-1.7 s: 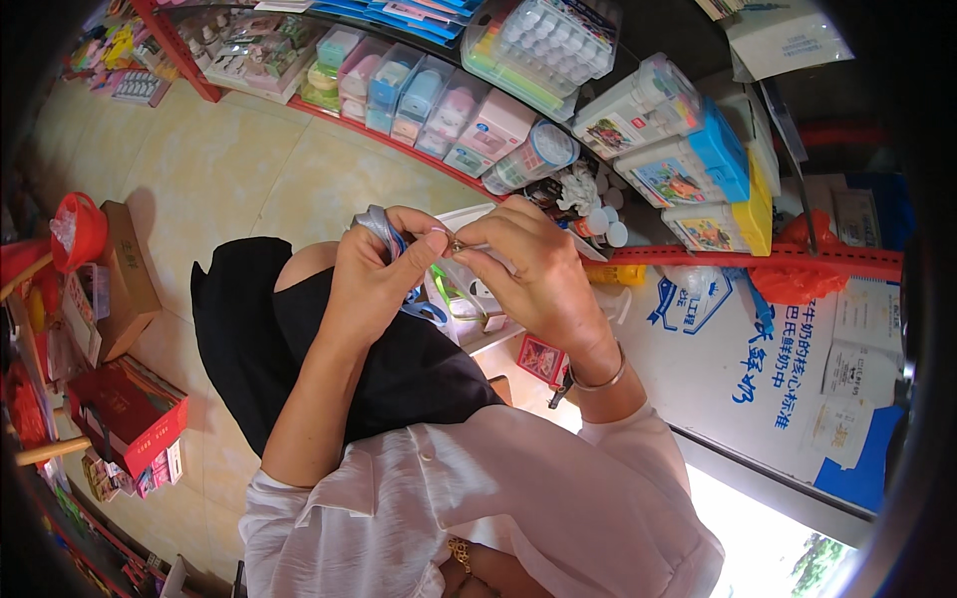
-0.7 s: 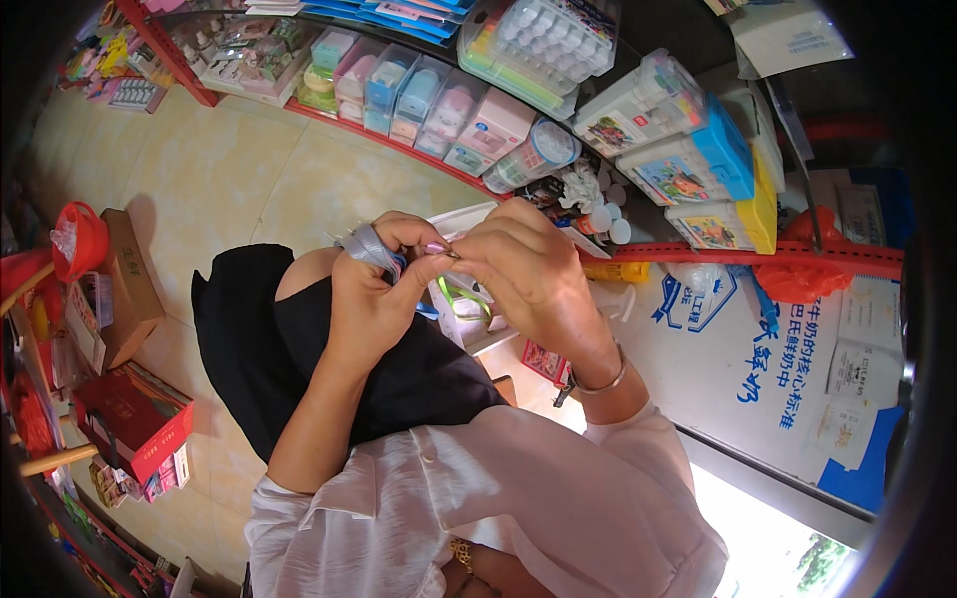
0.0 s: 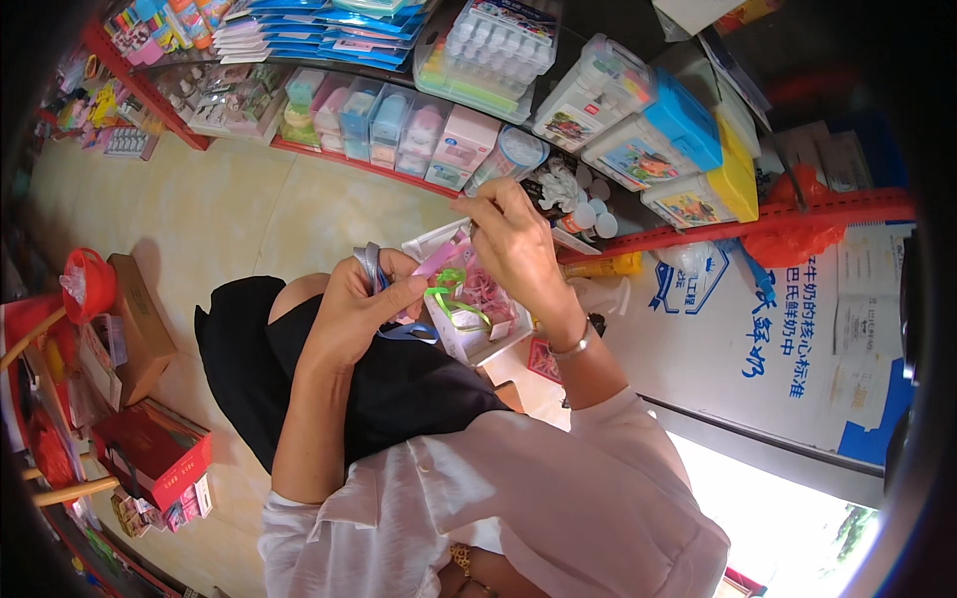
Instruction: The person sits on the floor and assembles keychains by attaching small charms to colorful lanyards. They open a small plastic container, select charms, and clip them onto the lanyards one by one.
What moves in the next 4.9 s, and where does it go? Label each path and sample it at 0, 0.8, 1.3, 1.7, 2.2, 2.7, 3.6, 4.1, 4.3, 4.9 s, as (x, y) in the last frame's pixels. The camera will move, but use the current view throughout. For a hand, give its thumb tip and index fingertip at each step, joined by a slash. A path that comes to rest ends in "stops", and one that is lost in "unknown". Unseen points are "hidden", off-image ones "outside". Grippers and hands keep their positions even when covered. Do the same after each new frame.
bunch of blue, grey and pink lanyards: (377, 277) (373, 288) (375, 293) (385, 289) (376, 295) (400, 306) (393, 298) (404, 291) (401, 296) (401, 304)
lilac lanyard: (438, 259) (429, 249) (489, 159) (404, 215) (452, 192) (410, 290) (394, 309) (415, 301) (416, 300) (438, 277)
green lanyard: (444, 281) (455, 307) (505, 215) (444, 209) (463, 229) (460, 259) (457, 284) (694, 238) (648, 238) (607, 219)
left hand: (423, 280)/(422, 289) (366, 231)/(394, 220) (356, 221)/(386, 226) (368, 219)/(420, 232) (358, 220)/(385, 248) (398, 227)/(424, 251) (373, 228)/(404, 220) (392, 228)/(412, 213) (400, 229)/(417, 212) (439, 255)/(430, 218)
right hand: (488, 224)/(465, 205) (451, 244)/(458, 241) (520, 184)/(481, 176) (426, 244)/(399, 208) (479, 228)/(453, 194) (435, 284)/(425, 285) (432, 283)/(415, 266) (568, 214)/(531, 204) (540, 211)/(496, 208) (615, 178)/(605, 178)

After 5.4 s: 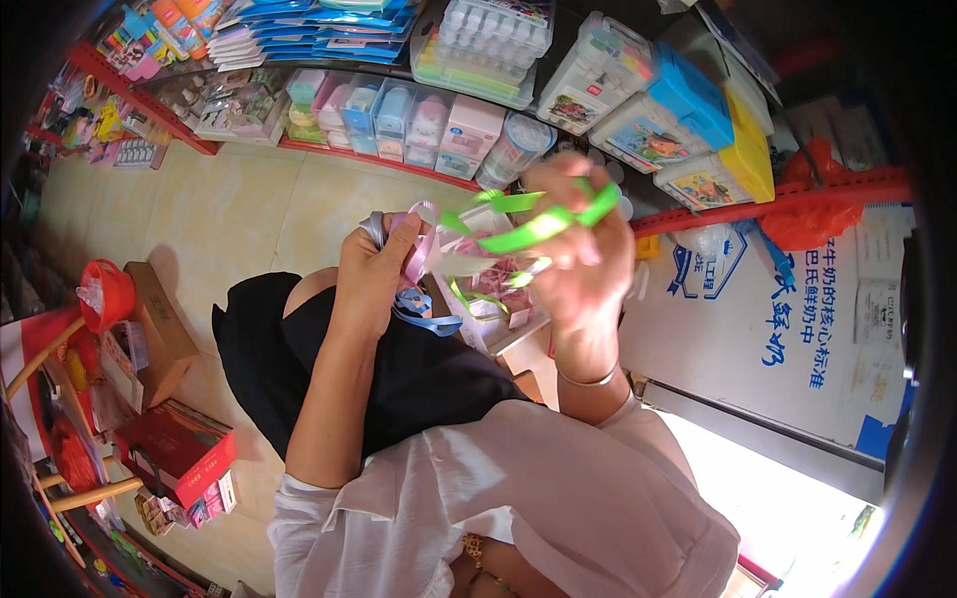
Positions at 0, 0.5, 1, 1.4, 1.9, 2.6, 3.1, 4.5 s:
bunch of blue, grey and pink lanyards: (410, 299) (397, 288) (394, 279) (389, 270) (400, 236) (426, 231) (419, 249) (400, 303)
lilac lanyard: (417, 251) (406, 275) (405, 275) (400, 266) (411, 230) (438, 234) (434, 250) (410, 295)
green lanyard: (531, 224) (561, 211) (550, 232) (515, 221) (496, 219) (474, 213) stops
pink lanyard: hidden hidden hidden hidden (503, 271) (503, 271) (520, 279) (576, 258)
left hand: (415, 217)/(426, 230) (367, 206)/(383, 192) (343, 208)/(366, 184) (318, 202)/(340, 176) (326, 206)/(364, 173) (327, 193)/(383, 186) (329, 196)/(372, 190) (376, 208)/(404, 212)
right hand: (605, 169)/(597, 167) (629, 189)/(602, 186) (572, 217)/(541, 204) (528, 209)/(512, 203) (503, 229)/(501, 228) (507, 224)/(505, 214) (535, 289)/(531, 289) (664, 225)/(656, 192)

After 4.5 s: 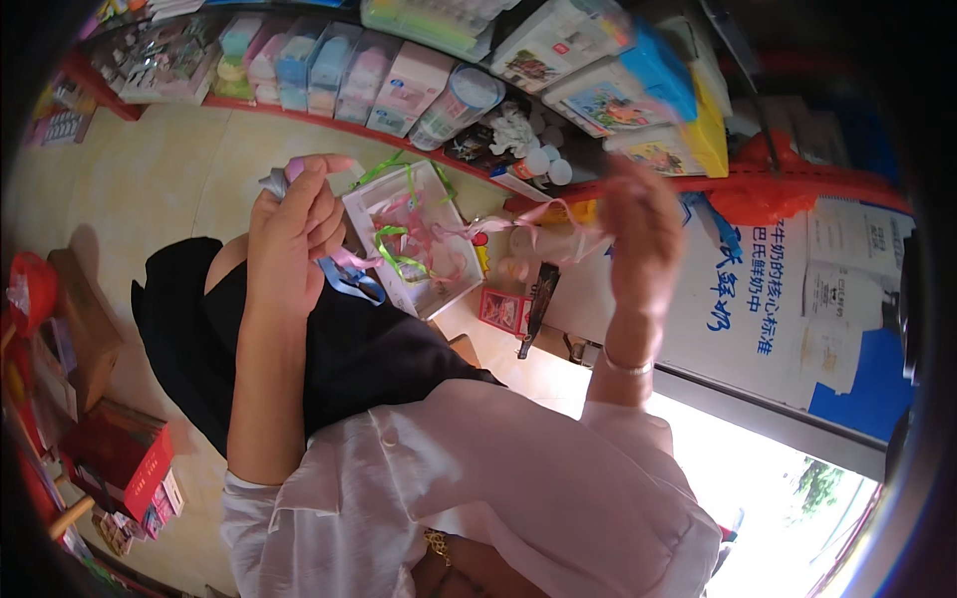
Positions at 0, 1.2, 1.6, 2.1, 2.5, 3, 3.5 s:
bunch of blue, grey and pink lanyards: (338, 269) (350, 287) (366, 213) (353, 263) (346, 235) (349, 229) (332, 250)
lilac lanyard: (350, 260) (369, 319) hidden hidden hidden hidden hidden
pink lanyard: (538, 221) outside (106, 198) (340, 293) (345, 322) (348, 314) (340, 341)
pink lanyard with round charm: hidden hidden hidden (449, 234) (449, 234) (468, 243) (579, 238)
left hand: (314, 160)/(345, 166) (269, 176)/(300, 195) (305, 184)/(341, 203) (302, 158)/(322, 174) (256, 147)/(281, 143) (260, 148)/(288, 144) (249, 160)/(283, 156)
right hand: (626, 194)/(622, 160) (444, 111)/(388, 79) (212, 242)/(168, 220) (334, 427)/(346, 417) (435, 289)/(435, 282) (476, 264)/(474, 263) (654, 254)/(649, 204)

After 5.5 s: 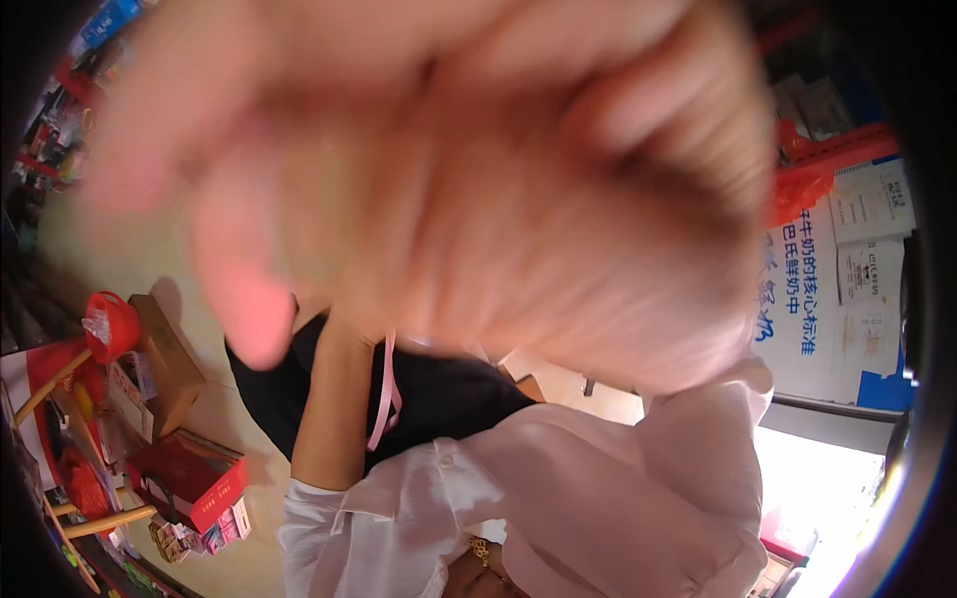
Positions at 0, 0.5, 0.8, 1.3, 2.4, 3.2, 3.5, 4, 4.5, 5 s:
bunch of blue, grey and pink lanyards: (406, 316) (399, 303) (392, 317) (400, 315) (403, 310) (399, 307) (397, 302) stops
pink lanyard: (387, 392) (378, 378) (367, 386) (376, 382) (405, 383) stops
pink lanyard with round charm: (413, 238) (429, 332) (441, 330) (431, 234) (401, 304) (384, 237) (376, 230) (352, 225) (364, 232) (372, 233)
clear plastic badge holder: hidden (442, 491) (434, 289) (480, 307) (464, 304) (452, 270) (445, 262) (417, 270) (431, 315) (446, 322)
left hand: (377, 222)/(412, 243) (382, 228)/(397, 227) (372, 242)/(390, 237) (366, 229)/(380, 224) (400, 232)/(411, 249) (389, 228)/(399, 245) (386, 229)/(395, 238) (374, 226)/(380, 233) (385, 233)/(387, 242) (386, 236)/(389, 246)
right hand: (430, 164)/(356, 140) (457, 442)/(428, 448) (433, 265)/(427, 234) (480, 276)/(455, 266) (426, 257)/(416, 235) (412, 234)/(412, 224) (408, 234)/(408, 221) (396, 234)/(396, 222) (399, 240)/(396, 233) (402, 243)/(399, 239)

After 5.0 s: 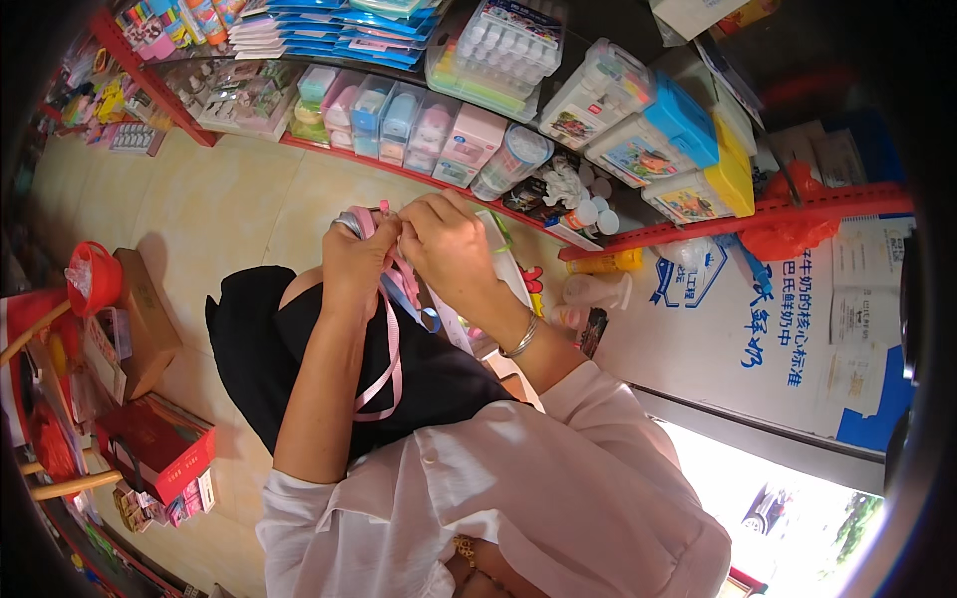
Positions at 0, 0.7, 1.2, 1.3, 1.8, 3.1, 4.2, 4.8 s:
pink lanyard with round charm: (384, 209) (383, 208) (381, 206) (381, 207) (381, 207) (380, 209) (403, 220) (416, 233)
clear plastic badge holder: (446, 311) (443, 307) (434, 305) (434, 305) (427, 305) (419, 298) (422, 291) (416, 289)
left hand: (395, 214)/(397, 226) (397, 221)/(394, 220) (396, 217)/(398, 225) (396, 219)/(397, 225) (398, 224)/(401, 227) (399, 220)/(398, 221) (413, 240)/(412, 244) (422, 251)/(422, 256)
right hand: (411, 224)/(410, 219) (410, 229)/(410, 223) (410, 231)/(412, 222) (410, 230)/(412, 222) (412, 233)/(412, 225) (409, 226)/(409, 216) (427, 250)/(429, 232) (432, 259)/(436, 246)

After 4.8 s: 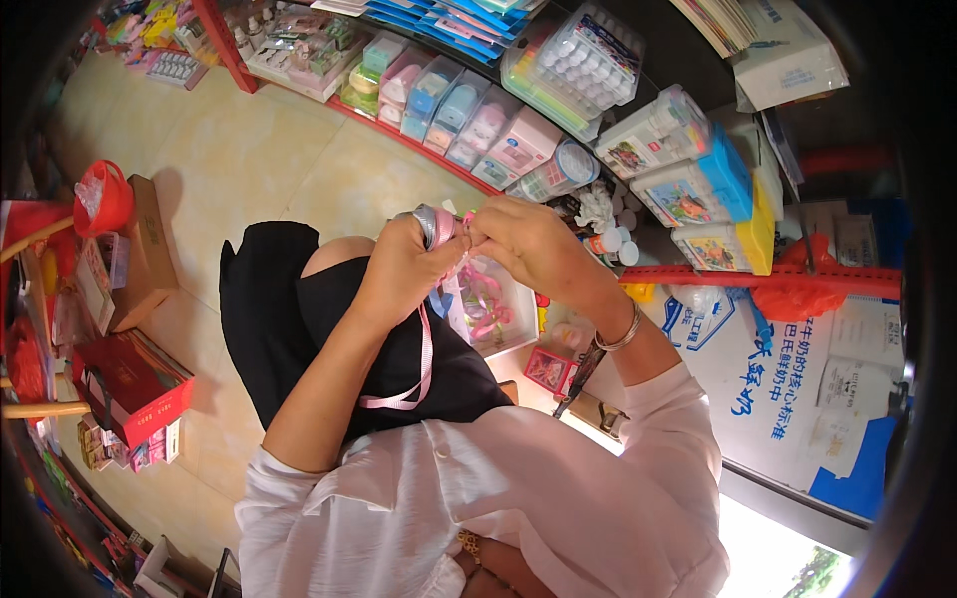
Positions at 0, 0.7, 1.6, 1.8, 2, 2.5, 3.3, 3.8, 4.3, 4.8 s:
bunch of blue, grey and pink lanyards: (440, 277) (428, 229) (432, 228) (434, 231) (438, 231) (439, 230) (431, 268) stops
pink lanyard: (425, 359) (424, 357) (416, 358) (411, 358) (406, 351) (406, 352) (407, 351) (408, 341) stops
pink lanyard with round charm: (467, 221) (454, 212) (465, 217) (466, 220) (466, 221) (456, 220) (440, 195) stops
clear plastic badge holder: (455, 277) hidden (473, 258) (473, 264) (473, 268) (472, 252) (471, 226) (462, 233) (512, 260) (507, 284)
left hand: (467, 241)/(464, 246) (459, 235)/(446, 254) (469, 231)/(459, 258) (471, 238)/(462, 259) (474, 241)/(465, 255) (461, 244)/(460, 250) (448, 207)/(450, 229) (442, 200)/(449, 208) (433, 199)/(445, 201) (427, 213)/(425, 198)
right hand: (478, 251)/(486, 239) (476, 244)/(473, 237) (484, 243)/(489, 234) (488, 248)/(489, 237) (481, 252)/(486, 242) (484, 251)/(475, 242) (484, 239)/(487, 228) (486, 247)/(490, 216) (547, 276)/(552, 273) (514, 316)/(520, 314)

